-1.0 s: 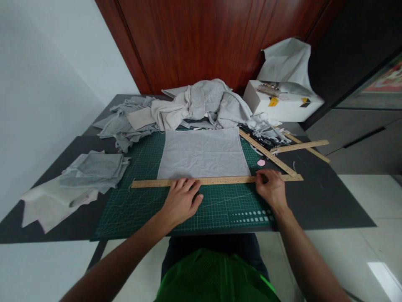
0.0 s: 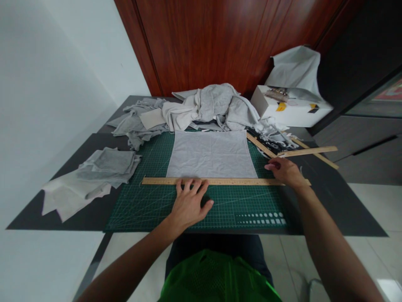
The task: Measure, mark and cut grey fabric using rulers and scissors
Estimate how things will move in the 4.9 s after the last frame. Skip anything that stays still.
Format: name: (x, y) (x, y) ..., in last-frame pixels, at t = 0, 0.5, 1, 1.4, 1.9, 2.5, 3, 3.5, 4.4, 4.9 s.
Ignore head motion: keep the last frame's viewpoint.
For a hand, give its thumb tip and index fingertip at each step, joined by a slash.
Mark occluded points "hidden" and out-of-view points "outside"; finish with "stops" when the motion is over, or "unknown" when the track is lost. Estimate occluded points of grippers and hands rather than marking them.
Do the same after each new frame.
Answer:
pink tailor's chalk: (267, 167) (207, 163) (180, 169) (173, 173) (169, 176) (168, 177) (169, 177) (175, 176) (186, 176) (192, 177)
left hand: (211, 200)/(209, 182) (212, 202)/(209, 183) (206, 199)/(203, 184) (201, 201)/(196, 182) (195, 202)/(194, 185) (195, 202)/(193, 184) (195, 201)/(193, 184) (195, 201)/(194, 185) (194, 198)/(194, 184) (198, 199)/(198, 183)
right hand: (267, 165)/(269, 165) (206, 163)/(207, 163) (180, 168)/(181, 168) (173, 172)/(173, 172) (169, 174)/(168, 176) (168, 176)/(169, 177) (170, 176)/(170, 178) (176, 176)/(175, 178) (188, 175)/(185, 177) (195, 176)/(193, 178)

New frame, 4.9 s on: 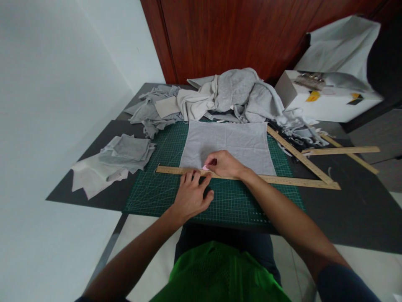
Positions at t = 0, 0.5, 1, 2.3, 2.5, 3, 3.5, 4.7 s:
pink tailor's chalk: (205, 168) (214, 168) (223, 170) (238, 169) (236, 169) (249, 169) (248, 170) (267, 166)
left hand: (210, 190)/(211, 175) (216, 190)/(217, 176) (222, 190)/(224, 177) (234, 192)/(233, 178) (236, 192)/(236, 178) (241, 194)/(240, 178) (245, 195)/(247, 178) (250, 191)/(252, 178)
right hand: (208, 167)/(206, 169) (215, 168)/(215, 170) (224, 168)/(224, 170) (239, 169)/(237, 172) (239, 169)/(237, 172) (247, 169)/(247, 171) (248, 171)/(248, 173) (267, 166)/(264, 168)

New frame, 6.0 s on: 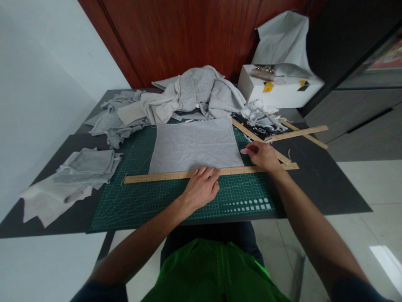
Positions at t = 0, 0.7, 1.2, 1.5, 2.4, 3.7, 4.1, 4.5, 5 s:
long wooden ruler: (212, 172) (216, 183) (213, 183) (213, 183) (212, 188) (215, 190) stops
rectangular grey fabric piece: (196, 144) (196, 144) (196, 144) (196, 144) (196, 144) (196, 144) (196, 144) (195, 154) (199, 155)
short wooden ruler: (260, 141) (260, 141) (260, 141) (260, 141) (260, 141) (260, 129) (234, 134) (224, 147) (219, 158)
left hand: (216, 182)/(221, 174) (208, 192)/(218, 189) (191, 177)/(195, 174) (194, 185)/(196, 180) (201, 195)/(202, 194) (199, 176)/(202, 167) (210, 165)/(207, 166) (200, 163)/(195, 162) (191, 169)/(198, 154)
right hand: (242, 151)/(246, 151) (245, 150)/(246, 148) (231, 162)/(225, 160) (234, 165)/(227, 163) (250, 163)/(244, 162) (272, 142)/(269, 139) (242, 147)/(243, 141) (232, 150)/(230, 151) (235, 161)/(234, 166)

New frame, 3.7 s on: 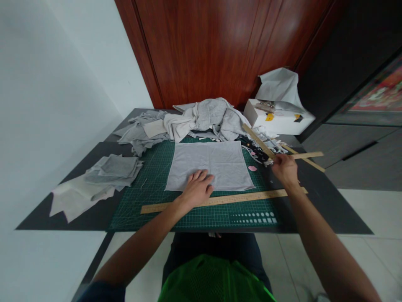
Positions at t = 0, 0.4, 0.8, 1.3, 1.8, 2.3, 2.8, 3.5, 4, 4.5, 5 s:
rectangular grey fabric piece: (209, 165) (209, 165) (210, 165) (212, 167) (215, 168) (217, 178) (216, 188) (214, 190) (209, 193) stops
short wooden ruler: (266, 149) (243, 151) (234, 162) (231, 170) (233, 162) (226, 161) (226, 159) (224, 155) (219, 161) stops
left hand: (211, 186)/(213, 178) (221, 176)/(218, 178) (213, 175)/(207, 174) (203, 179)/(209, 167) (210, 178)/(207, 174) (203, 177)/(203, 170) (199, 182)/(201, 168) (202, 177)/(201, 164) (202, 182)/(202, 169) (194, 167)/(194, 163) (194, 169)/(196, 161)
right hand: (276, 161)/(273, 158) (250, 163)/(250, 158) (240, 166)/(238, 166) (244, 174)/(243, 179) (240, 166)/(236, 166) (235, 166)/(228, 165) (237, 166)/(232, 166) (231, 161)/(227, 155) (223, 166)/(220, 162) (225, 162)/(220, 163) (222, 162)/(217, 162)

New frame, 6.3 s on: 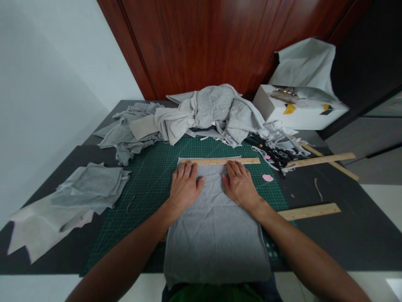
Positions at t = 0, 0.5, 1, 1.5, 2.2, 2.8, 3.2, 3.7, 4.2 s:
left hand: (201, 178)/(198, 165) (201, 177)/(197, 165) (189, 170)/(196, 162) (187, 169)/(194, 161) (188, 166)/(190, 156) (179, 164)/(181, 161) (178, 165)/(184, 162) (189, 177)/(197, 166) (189, 177)/(197, 166)
right hand: (225, 176)/(224, 162) (243, 167)/(240, 158) (244, 165)/(236, 156) (244, 165)/(238, 154) (242, 167)/(236, 157) (228, 175)/(226, 165) (228, 177)/(226, 165) (229, 176)/(229, 164) (246, 173)/(241, 163)

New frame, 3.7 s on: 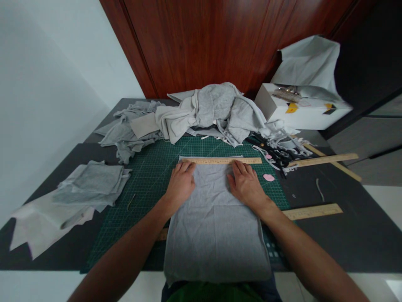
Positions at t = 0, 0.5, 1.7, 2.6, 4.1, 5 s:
pink tailor's chalk: (269, 177) (269, 177) (269, 177) (269, 177) (266, 175) (199, 153)
left hand: (189, 176)/(198, 165) (189, 175)/(197, 165) (190, 176)/(198, 165) (196, 175)/(201, 164) (201, 175)/(206, 165) (203, 178)/(206, 166)
right hand: (230, 176)/(230, 163) (247, 172)/(242, 162) (246, 171)/(244, 163) (246, 171)/(244, 163) (267, 174)/(263, 171) (199, 154)/(196, 155)

